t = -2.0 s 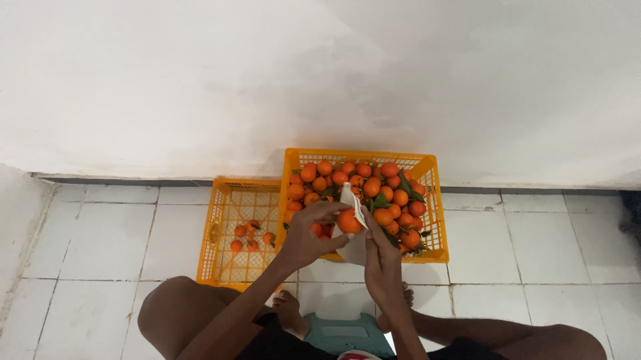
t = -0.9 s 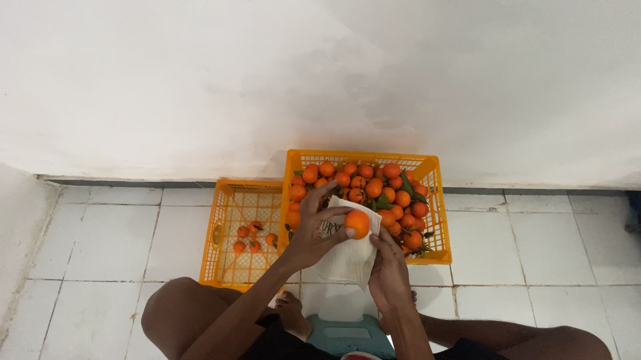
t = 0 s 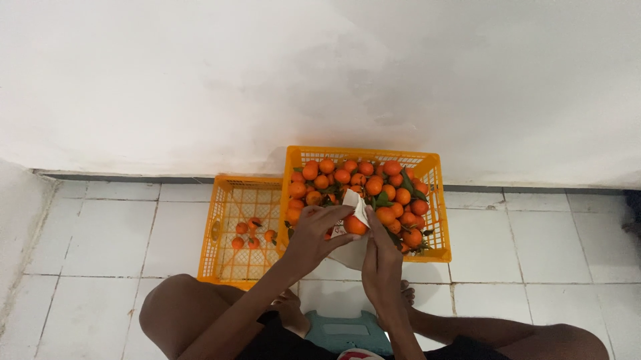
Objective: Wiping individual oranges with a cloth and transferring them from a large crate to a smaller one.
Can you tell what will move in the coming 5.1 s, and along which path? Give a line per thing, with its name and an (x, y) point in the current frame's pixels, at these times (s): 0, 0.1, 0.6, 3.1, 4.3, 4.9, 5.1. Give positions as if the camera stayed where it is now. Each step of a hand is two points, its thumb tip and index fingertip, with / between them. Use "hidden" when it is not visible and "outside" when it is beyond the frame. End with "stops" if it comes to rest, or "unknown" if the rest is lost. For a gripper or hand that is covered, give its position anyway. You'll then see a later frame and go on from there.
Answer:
white printed cloth: (351, 238) (350, 237) (356, 233) (471, 290) (468, 248) (463, 244) (454, 245)
orange: (356, 224) (347, 213) (339, 212) (298, 251) stops
orange with a green leaf: hidden hidden hidden hidden (376, 243) (385, 229) (386, 213)
left hand: (357, 241)/(352, 209) (353, 234)/(348, 203) (346, 228)/(341, 197) (277, 172)/(277, 167) (373, 248)/(373, 235) (384, 233)/(377, 222) (380, 215)/(380, 207)
right hand: (371, 240)/(370, 210) (366, 248)/(365, 215) (376, 246)/(367, 219) (505, 294)/(469, 277) (506, 244)/(487, 232) (500, 240)/(480, 231) (490, 237)/(473, 229)

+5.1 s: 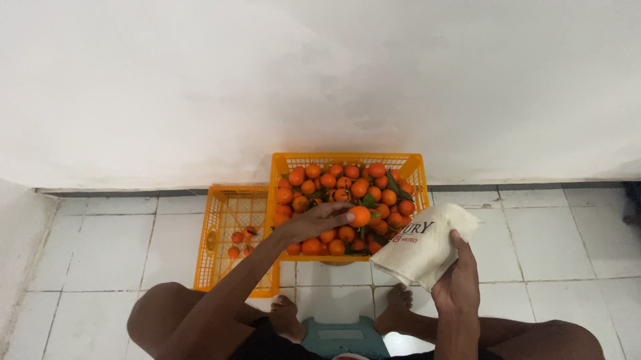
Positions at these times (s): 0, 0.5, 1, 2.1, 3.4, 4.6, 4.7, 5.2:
white printed cloth: (424, 245) (391, 242) (367, 244) (344, 231) (345, 234) (337, 225) (339, 225) (336, 220)
orange with a green leaf: (359, 216) (331, 197) (319, 200) (334, 210) (343, 218) (331, 206) stops
left hand: (350, 219)/(354, 211) (317, 196)/(333, 205) (305, 198)/(325, 203) (331, 229)/(328, 198) (338, 232)/(337, 212) (333, 224)/(330, 203) (334, 223)/(324, 203) (333, 225)/(314, 197)
right hand: (456, 236)/(444, 229) (412, 229)/(410, 218) (384, 233)/(385, 220) (350, 241)/(355, 224) (358, 231)/(363, 217) (337, 243)/(344, 214) (339, 237)/(346, 211) (337, 236)/(344, 208)

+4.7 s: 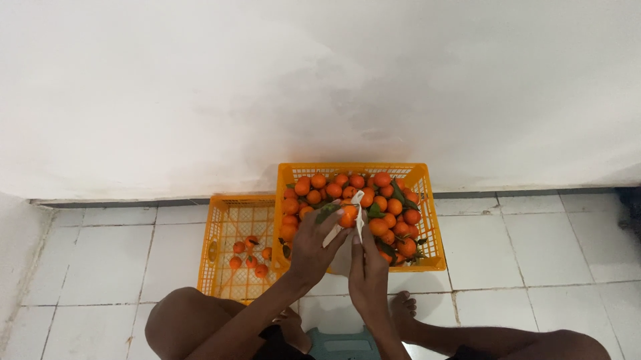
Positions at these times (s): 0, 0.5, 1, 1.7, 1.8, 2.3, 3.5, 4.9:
white printed cloth: (354, 232) (352, 227) (353, 228) (356, 227) (356, 230) (355, 251) (355, 226) (358, 246)
left hand: (348, 230)/(340, 211) (348, 232)/(329, 204) (345, 235)/(320, 215) (345, 233)/(338, 224) (343, 232)/(336, 222) (342, 227)/(326, 221) (348, 238)/(339, 215) (349, 246)/(344, 212)
right hand: (355, 244)/(361, 218) (354, 244)/(358, 215) (357, 255)/(361, 221) (363, 249)/(363, 218) (362, 251)/(361, 222) (373, 245)/(361, 232) (361, 245)/(357, 221) (372, 244)/(367, 233)

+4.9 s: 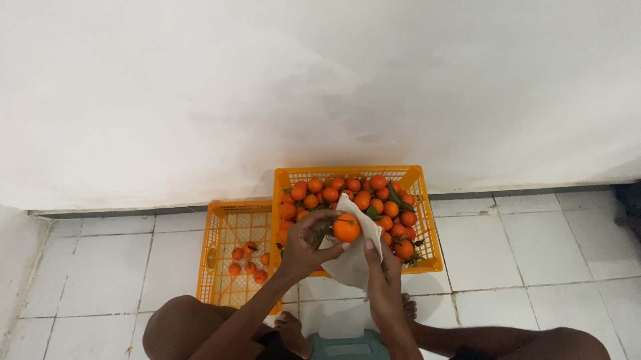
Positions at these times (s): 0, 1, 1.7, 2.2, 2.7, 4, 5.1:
white printed cloth: (355, 248) (353, 250) (361, 246) (361, 243) (366, 237) (354, 248) (363, 247)

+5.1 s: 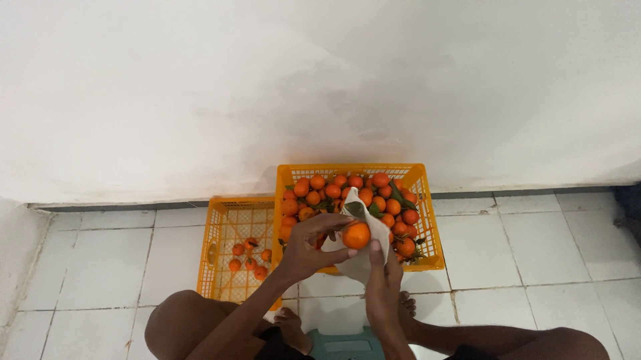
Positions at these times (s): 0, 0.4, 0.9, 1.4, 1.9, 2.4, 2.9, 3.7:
white printed cloth: (364, 246) (356, 249) (356, 247) (357, 243) (359, 241) (357, 242) (353, 244) (351, 241)
orange with a green leaf: (356, 235) (354, 231) (351, 224) (346, 217) (349, 223) stops
left hand: (352, 253)/(350, 219) (350, 248)/(348, 215) (349, 242)/(343, 210) (346, 241)/(343, 206) (343, 242)/(343, 212) (346, 241)/(341, 210) (349, 245)/(343, 212) (348, 246)/(341, 213)
right hand: (377, 247)/(368, 238) (378, 245)/(372, 236) (372, 245)/(364, 234) (369, 247)/(362, 236) (382, 253)/(372, 242) (372, 260)/(362, 246) (368, 241)/(360, 231) (364, 242)/(357, 232)

